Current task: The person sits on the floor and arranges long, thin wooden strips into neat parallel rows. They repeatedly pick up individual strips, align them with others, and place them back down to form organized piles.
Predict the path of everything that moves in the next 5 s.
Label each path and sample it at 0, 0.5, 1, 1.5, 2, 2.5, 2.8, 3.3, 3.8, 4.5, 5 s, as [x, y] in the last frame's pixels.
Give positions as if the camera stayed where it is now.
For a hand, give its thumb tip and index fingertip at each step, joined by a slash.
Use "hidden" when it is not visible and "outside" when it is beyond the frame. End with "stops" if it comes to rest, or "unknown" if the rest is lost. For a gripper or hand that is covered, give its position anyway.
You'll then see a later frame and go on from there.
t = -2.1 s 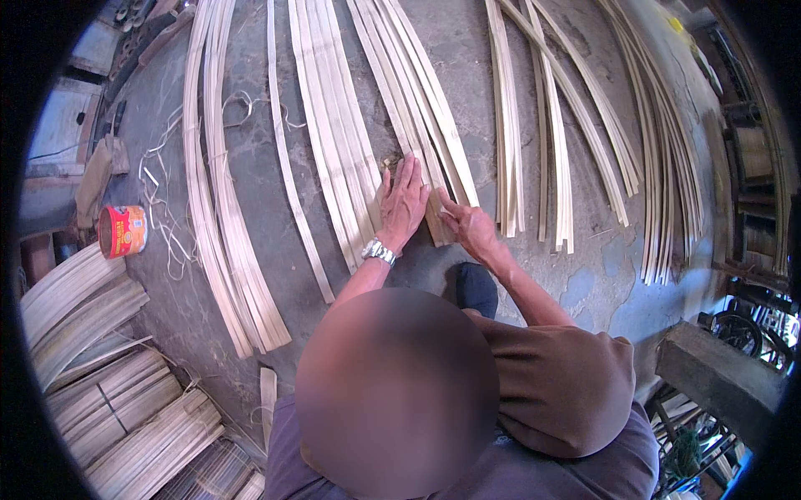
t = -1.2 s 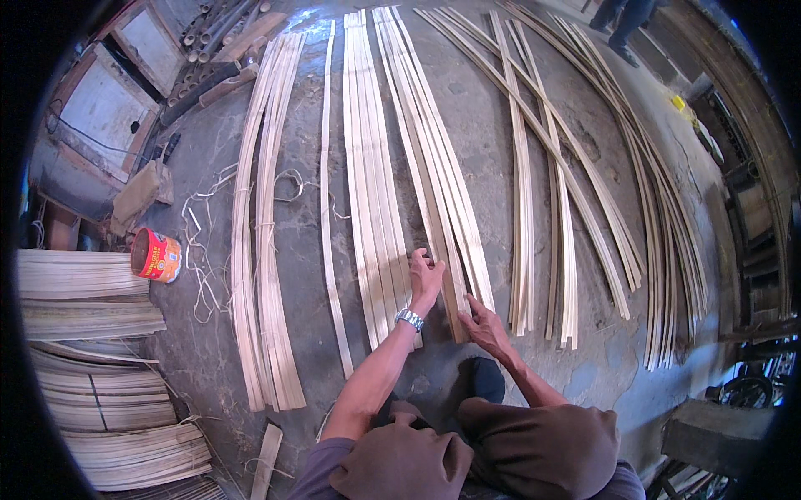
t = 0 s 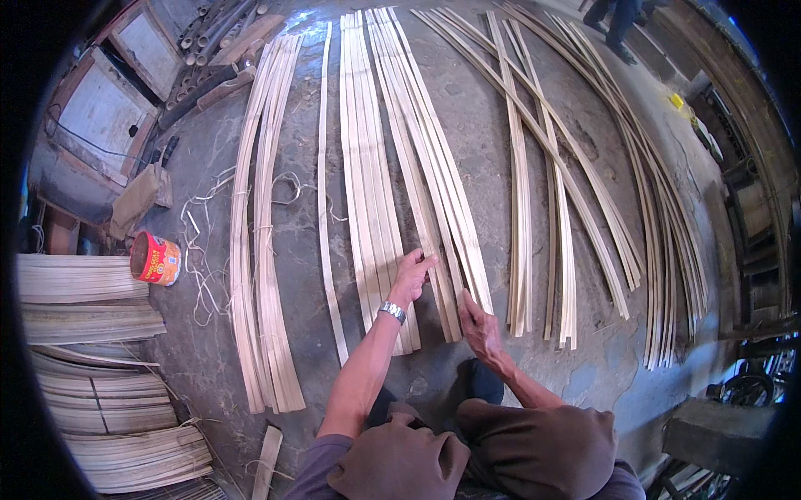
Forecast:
bunch of pale wooden strips: [431, 160] [430, 161] [429, 161] [432, 162] [433, 161] [436, 162] [445, 177] [446, 185] stops
left hand: [437, 255]/[432, 257] [434, 262]/[431, 261] [437, 261]/[428, 268] [435, 262]/[426, 276] [464, 279]/[457, 264] [479, 303]/[480, 277] [480, 300]/[480, 277] [479, 300]/[468, 267] [470, 298]/[467, 270] [468, 299]/[470, 276] [444, 297]/[432, 272]
right hand: [464, 309]/[467, 292] [460, 316]/[463, 296] [476, 305]/[479, 286] [477, 305]/[478, 286] [485, 297]/[489, 279] [499, 297]/[500, 280] [491, 298]/[492, 280] [491, 298]/[493, 282] [487, 300]/[491, 282] [481, 310]/[481, 289] [485, 307]/[487, 288]

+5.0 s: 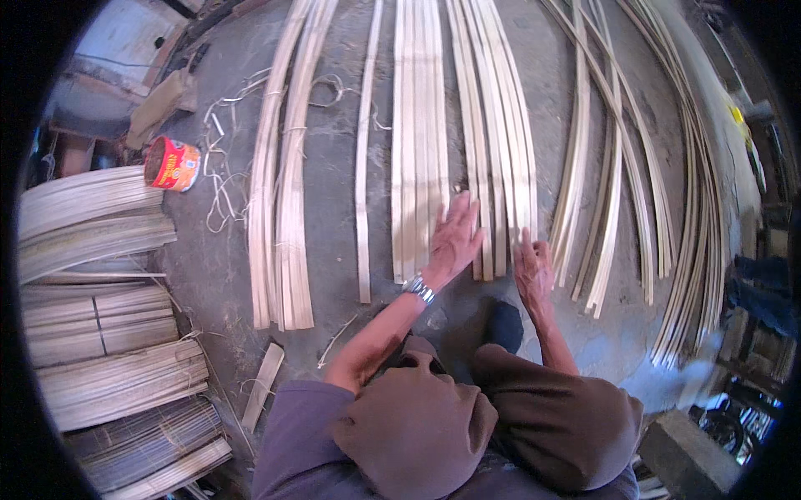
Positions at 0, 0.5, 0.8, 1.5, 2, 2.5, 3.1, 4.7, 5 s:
single thin wooden strip: [364, 119] [359, 104] [361, 82] [428, 74] [444, 76] [450, 86] [450, 89] [464, 120] [461, 103]
bunch of pale wooden strips: [497, 115] [489, 89] [494, 87] [499, 87] [499, 87] [499, 87] [499, 87] [505, 120] [500, 105]
left hand: [479, 230]/[470, 200] [360, 219]/[347, 215] [362, 197]/[357, 192] [450, 176]/[443, 175] [455, 179]/[447, 176] [459, 196]/[447, 178] [463, 204]/[446, 181] [463, 214]/[457, 204] [463, 211]/[454, 210]
right hand: [518, 250]/[524, 230] [484, 250]/[485, 230] [472, 258]/[472, 239] [457, 264]/[469, 231] [459, 264]/[470, 234] [460, 267]/[471, 239] [458, 270]/[472, 240] [467, 264]/[460, 259] [458, 271]/[465, 248]

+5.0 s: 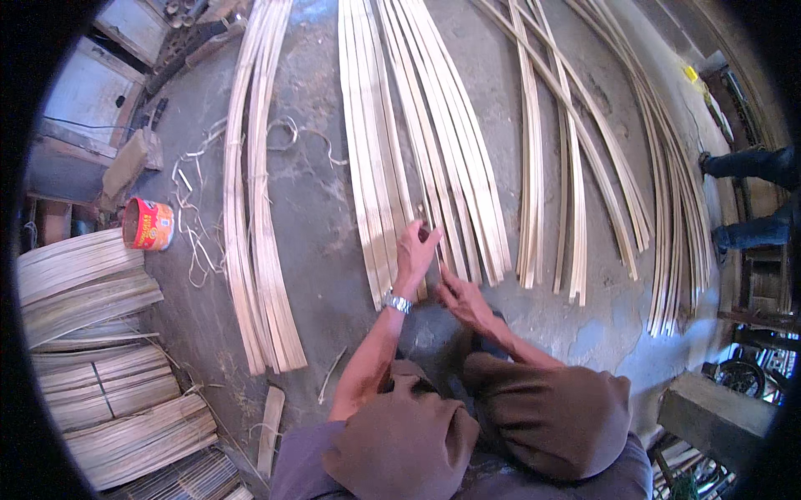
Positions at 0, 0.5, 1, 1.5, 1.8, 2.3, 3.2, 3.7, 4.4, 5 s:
single thin wooden strip: [416, 125] [417, 107] hidden hidden hidden hidden hidden hidden hidden hidden
bunch of pale wooden strips: [453, 120] [451, 102] [454, 101] [452, 102] [455, 105] [454, 107] [449, 104] [447, 108] [458, 127] [454, 128]
left hand: [435, 228]/[426, 229] [450, 224]/[449, 223] [486, 236]/[484, 213] [496, 258]/[499, 231] [496, 257]/[499, 230] [475, 241]/[470, 211] [461, 233]/[454, 203] [469, 243]/[468, 218] [461, 246]/[456, 216] [457, 245]/[448, 215]
right hand: [439, 287]/[443, 263] [446, 274]/[462, 240] [511, 237]/[515, 219] [515, 241]/[520, 222] [514, 243]/[518, 225] [514, 244]/[521, 224] [482, 249]/[488, 231] [480, 252]/[485, 231] [470, 254]/[477, 234] [474, 256]/[480, 231]

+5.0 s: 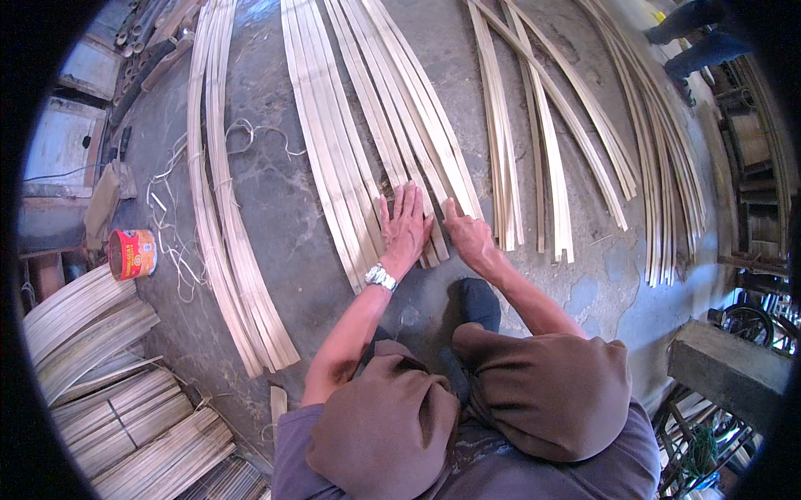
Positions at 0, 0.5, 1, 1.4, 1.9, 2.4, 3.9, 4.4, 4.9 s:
bunch of pale wooden strips: [407, 97] [405, 88] [403, 83] [403, 78] [400, 77] [396, 76] [403, 91] stops
left hand: [431, 217]/[417, 187] [435, 217]/[424, 190] [437, 221]/[426, 192] [436, 208]/[424, 180] [443, 209]/[416, 178] [428, 194]/[413, 183] [429, 201]/[416, 172] [434, 202]/[429, 175] [445, 207]/[437, 178]

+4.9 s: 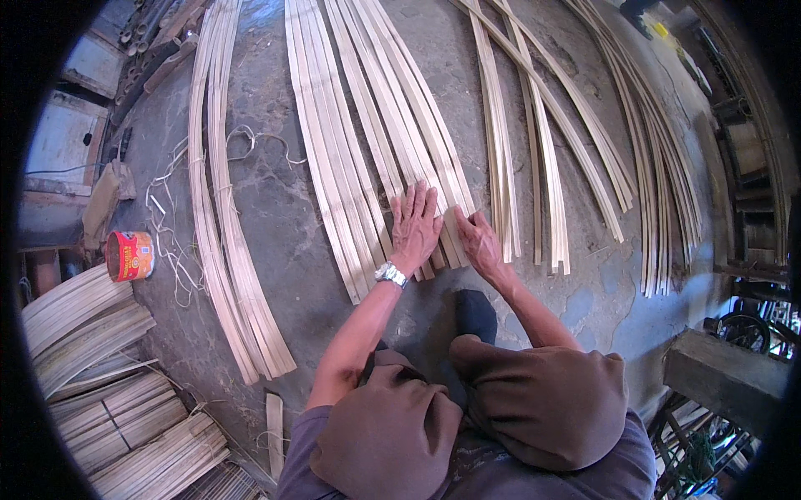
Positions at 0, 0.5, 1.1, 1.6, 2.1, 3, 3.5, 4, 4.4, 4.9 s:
bunch of pale wooden strips: [403, 104] [403, 106] [403, 109] [404, 110] [403, 110] [405, 112] stops
left hand: [441, 219]/[433, 190] [438, 219]/[416, 189] [428, 220]/[403, 190] [427, 219]/[406, 190] [424, 224]/[408, 195] [424, 225]/[401, 197] [427, 227]/[415, 197] [426, 226]/[420, 199] [426, 225]/[396, 195] [423, 216]/[400, 187]
right hand: [459, 229]/[458, 207] [458, 231]/[459, 208] [458, 230]/[458, 210] [459, 229]/[459, 207] [459, 230]/[458, 209] [460, 229]/[459, 208] [459, 231]/[460, 208] [455, 271]/[452, 226] [447, 275]/[449, 223] [438, 258]/[449, 216]

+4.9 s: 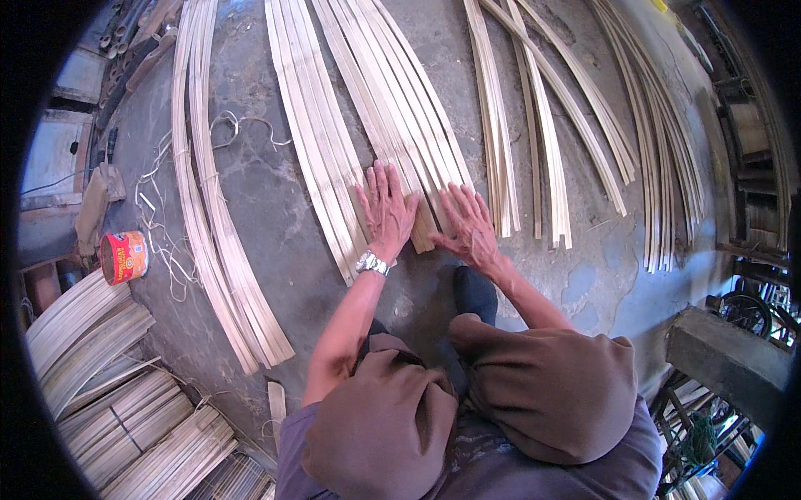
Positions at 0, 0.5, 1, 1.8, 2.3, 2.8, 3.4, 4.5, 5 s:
bunch of pale wooden strips: [396, 87] [397, 90] [400, 93] [381, 66] [382, 64] [394, 87] [393, 88] [384, 76] [380, 72]
left hand: [417, 190]/[390, 161] [435, 200]/[419, 169] [400, 199]/[379, 172] [397, 193]/[387, 184] [384, 191]/[374, 186] [392, 191]/[372, 185] [392, 193]/[376, 187] [391, 186]/[370, 173] [390, 191]/[369, 174]
right hand: [433, 234]/[443, 189] [455, 212]/[453, 191] [458, 209]/[461, 185] [427, 205]/[432, 182] [407, 217]/[408, 191] [410, 222]/[407, 194] [411, 222]/[408, 192] [409, 228]/[409, 201] [408, 227]/[408, 204]

